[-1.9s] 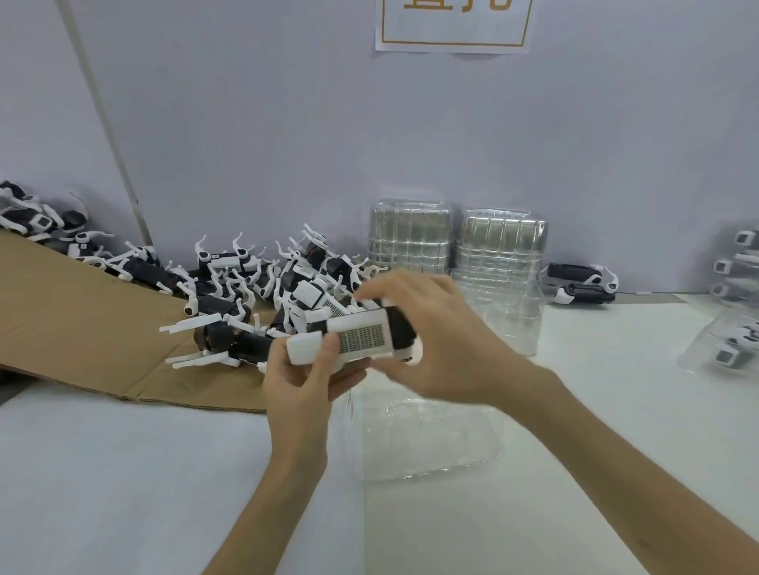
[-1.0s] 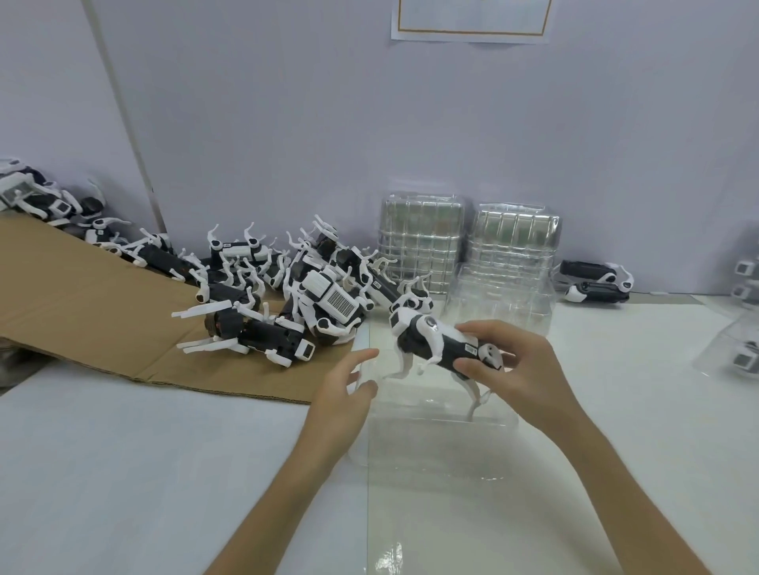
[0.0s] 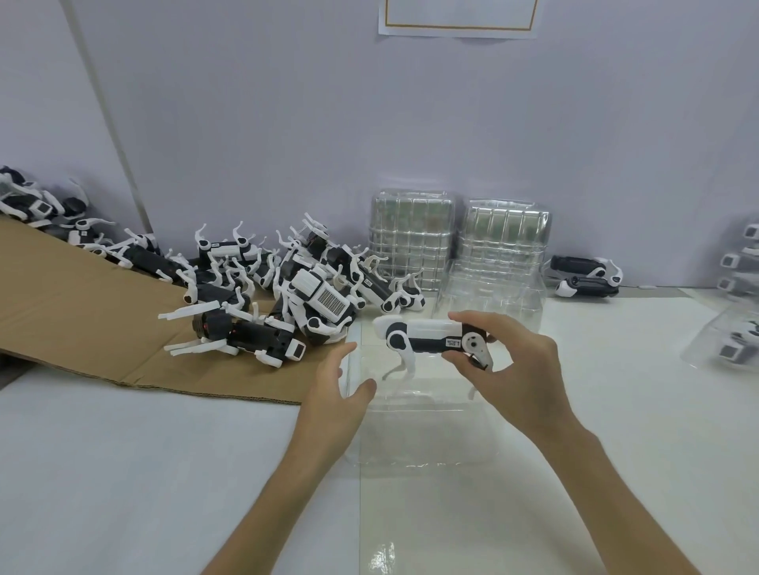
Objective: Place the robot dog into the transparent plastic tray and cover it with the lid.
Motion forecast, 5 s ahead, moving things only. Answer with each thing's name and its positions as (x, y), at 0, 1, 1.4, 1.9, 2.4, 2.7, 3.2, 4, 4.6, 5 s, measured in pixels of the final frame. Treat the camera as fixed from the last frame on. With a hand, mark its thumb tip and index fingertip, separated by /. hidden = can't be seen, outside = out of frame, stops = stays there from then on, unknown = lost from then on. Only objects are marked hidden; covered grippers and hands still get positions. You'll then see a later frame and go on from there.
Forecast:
black and white robot dog: (432, 338) (404, 340) (388, 329) (379, 326) (378, 326) (386, 328) (388, 328) (383, 326) (389, 331) (391, 334)
small black joint cap: hidden (467, 353) (474, 342) (482, 327) (478, 319) (460, 332) (464, 330) (460, 329) (452, 330) (450, 331)
left hand: (370, 378)/(359, 338) (391, 352)/(371, 322) (367, 346)/(355, 318) (362, 344)/(348, 314) (363, 346)/(346, 314) (372, 344)/(352, 307) (372, 344)/(351, 304) (370, 342)/(349, 304) (384, 359)/(351, 320) (389, 363)/(357, 324)
right hand: (446, 355)/(454, 315) (431, 353)/(474, 363) (529, 292)/(516, 343) (480, 313)/(477, 333) (482, 320)/(473, 320) (465, 328)/(459, 336) (471, 334)/(457, 314) (466, 340)/(466, 328) (457, 332)/(446, 334) (454, 329)/(452, 331)

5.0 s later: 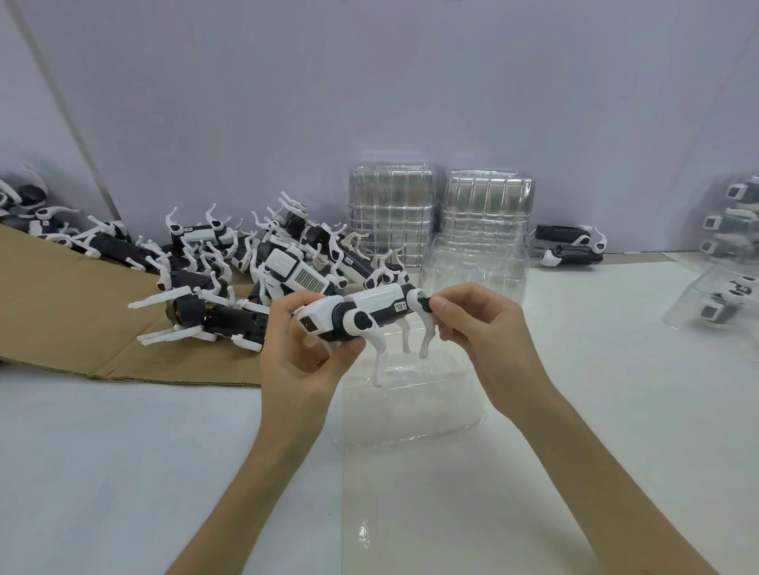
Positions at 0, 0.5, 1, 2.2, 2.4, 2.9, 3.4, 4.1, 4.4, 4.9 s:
small black joint cap: (427, 305) (430, 299) (452, 287) (431, 305) (428, 305) (425, 307) (431, 317) (435, 320) (433, 318) hidden
left hand: (364, 341)/(329, 301) (369, 342)/(333, 305) (347, 329)/(328, 293) (358, 337)/(330, 297) (360, 338)/(330, 298) (363, 337)/(331, 298) (361, 331)/(343, 292) (367, 340)/(351, 294) stops
right hand: (431, 302)/(429, 304) (439, 300)/(426, 302) (452, 291)/(445, 283) (436, 301)/(437, 284) (434, 302)/(438, 286) (430, 305)/(421, 297) (427, 317)/(401, 299) (437, 298)/(403, 292) (431, 307)/(406, 293) (430, 314)/(402, 302)

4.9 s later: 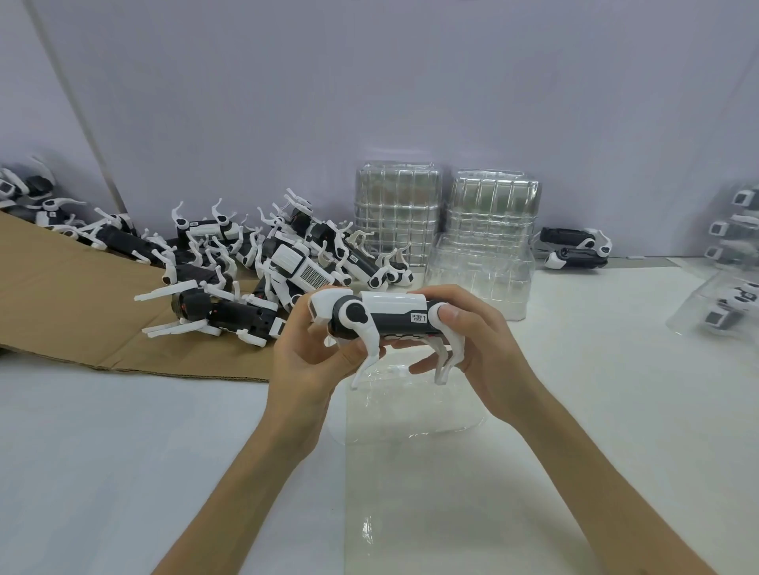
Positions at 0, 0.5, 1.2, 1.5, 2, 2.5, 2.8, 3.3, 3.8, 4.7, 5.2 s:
black and white robot dog: (384, 314) (381, 309) (389, 296) (383, 306) (388, 315) (431, 269) (473, 248) (575, 211) (556, 240) stops
black and white robot dog: (361, 263) (361, 263) (361, 263) (361, 263) (361, 263) (361, 263) (361, 263) (361, 263) (361, 263) (367, 265) (382, 271)
transparent plastic tray: (410, 394) (410, 394) (410, 394) (410, 394) (410, 394) (410, 394) (401, 371) (404, 345) (429, 373) (406, 375) (400, 371)
left hand: (377, 337)/(359, 296) (368, 333)/(355, 290) (381, 340)/(388, 297) (383, 337)/(391, 298) (395, 351)/(403, 313) (343, 341)/(367, 342) (377, 377)/(394, 380) (388, 371)/(403, 359) (382, 368)/(404, 374) (364, 370)/(389, 367) (357, 381)/(386, 371)
right hand: (438, 312)/(409, 300) (437, 309)/(409, 290) (394, 344)/(416, 294) (391, 346)/(412, 292) (403, 357)/(414, 309) (467, 272)/(463, 282) (500, 243)/(478, 255) (577, 207)/(581, 219) (504, 287)/(487, 277) (397, 282)/(398, 257) (386, 257)/(393, 269)

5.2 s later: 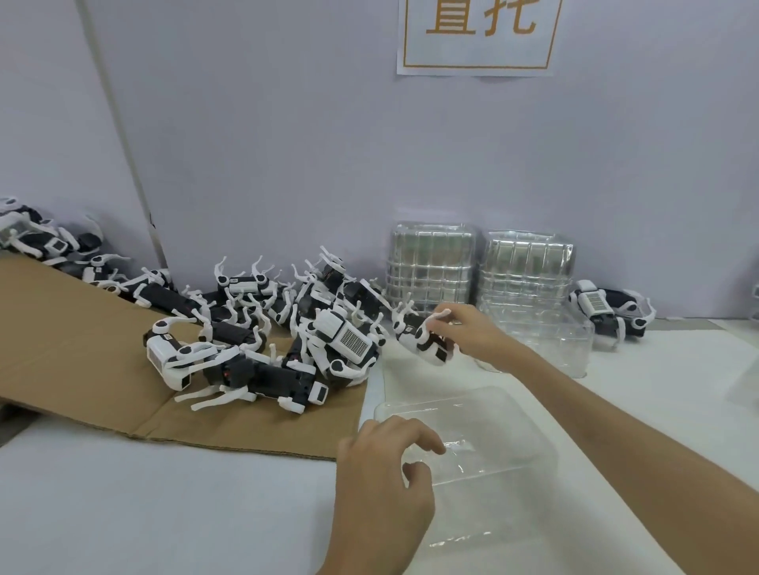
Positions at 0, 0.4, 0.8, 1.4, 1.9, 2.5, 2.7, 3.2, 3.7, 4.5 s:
black and white robot dog: (423, 336) (464, 352) (449, 398) (449, 379) (510, 333) (466, 421) (462, 424) (459, 440) (452, 435) outside
transparent plastic tray: (465, 462) (476, 481) (476, 481) (476, 481) (476, 481) (480, 479) (473, 476) (472, 472) (464, 463) outside
left hand: (414, 470)/(448, 461) (435, 404)/(337, 335) (419, 415)/(410, 384) (458, 441)/(444, 383) (440, 446)/(418, 375) (400, 443)/(441, 392) (390, 439)/(431, 396) (424, 437)/(420, 410) (420, 442)/(398, 414) (337, 449)/(330, 435)
right hand: (428, 322)/(434, 334) (484, 322)/(474, 329) (487, 342)/(452, 339) (446, 386)/(465, 381) (518, 341)/(513, 312) (472, 407)/(456, 396) (467, 412)/(450, 395) (466, 401)/(456, 386) (499, 417)/(492, 397) (332, 415)/(347, 379)

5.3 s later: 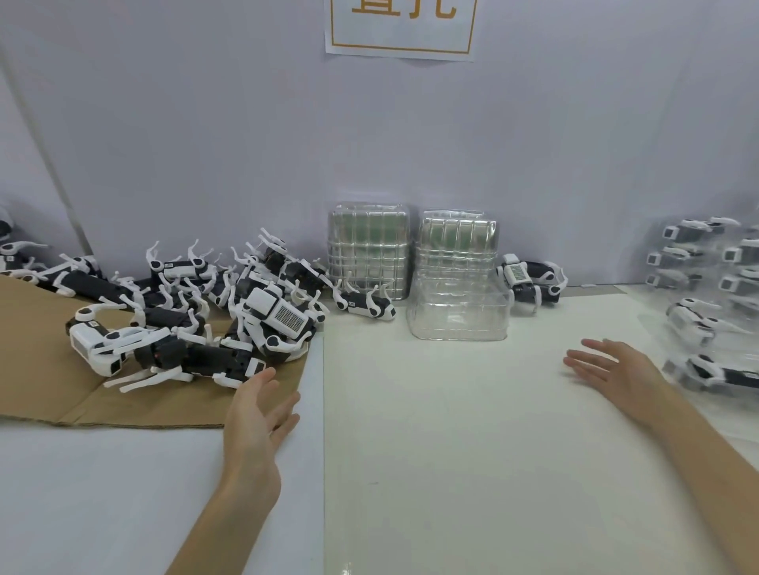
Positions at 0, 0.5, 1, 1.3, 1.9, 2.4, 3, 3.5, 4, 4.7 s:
black and white robot dog: (279, 313) (279, 313) (279, 313) (279, 313) (279, 313) (279, 313) (289, 292) (391, 330) (449, 312) (451, 318)
transparent plastic tray: (458, 306) (455, 306) (463, 298) (461, 267) (369, 356) (382, 397) (382, 397) (382, 397) (387, 409) (396, 419)
left hand: (263, 377)/(275, 365) (292, 381)/(314, 378) (292, 383)/(315, 380) (294, 382)/(316, 378) (304, 367)/(288, 354) (282, 352)/(261, 313) (270, 299)/(277, 269) (372, 332)/(368, 311) (355, 369)/(361, 377) (363, 367)/(369, 389)
right hand: (602, 348)/(587, 347) (455, 313)/(450, 288) (468, 280)/(457, 276) (446, 263)/(440, 250) (381, 391)/(366, 371) (392, 372)/(378, 361) (424, 352)/(409, 354) (409, 354)/(426, 295) (445, 326)/(465, 317) (469, 332)/(462, 304)

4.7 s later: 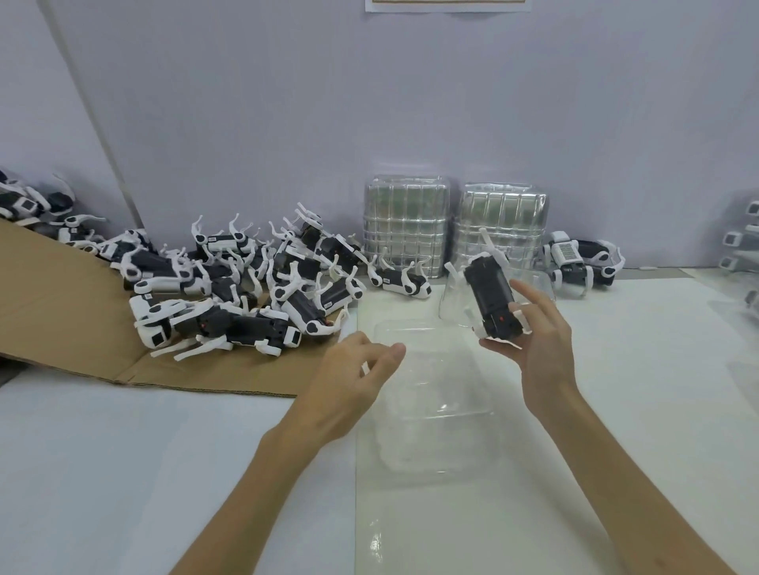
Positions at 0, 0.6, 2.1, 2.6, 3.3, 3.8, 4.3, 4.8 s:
black and white robot dog: (492, 296) (457, 328) (450, 361) (443, 371) (419, 333) (418, 331) (405, 323) (412, 324)
transparent plastic tray: (432, 397) (448, 396) (446, 393) (440, 393) (422, 343) (419, 344) (411, 335) (415, 334)
left hand: (398, 342)/(403, 366) (410, 387)/(396, 314) (412, 358)/(416, 360) (359, 326)/(366, 318) (401, 348)/(360, 307) (393, 354)/(347, 308) (389, 347)/(338, 310) (400, 350)/(346, 305)
right hand: (512, 311)/(505, 281) (480, 334)/(455, 310) (461, 352)/(443, 342) (498, 320)/(494, 368) (459, 340)/(469, 299) (457, 338)/(471, 298) (452, 344)/(478, 311) (423, 396)/(394, 351)

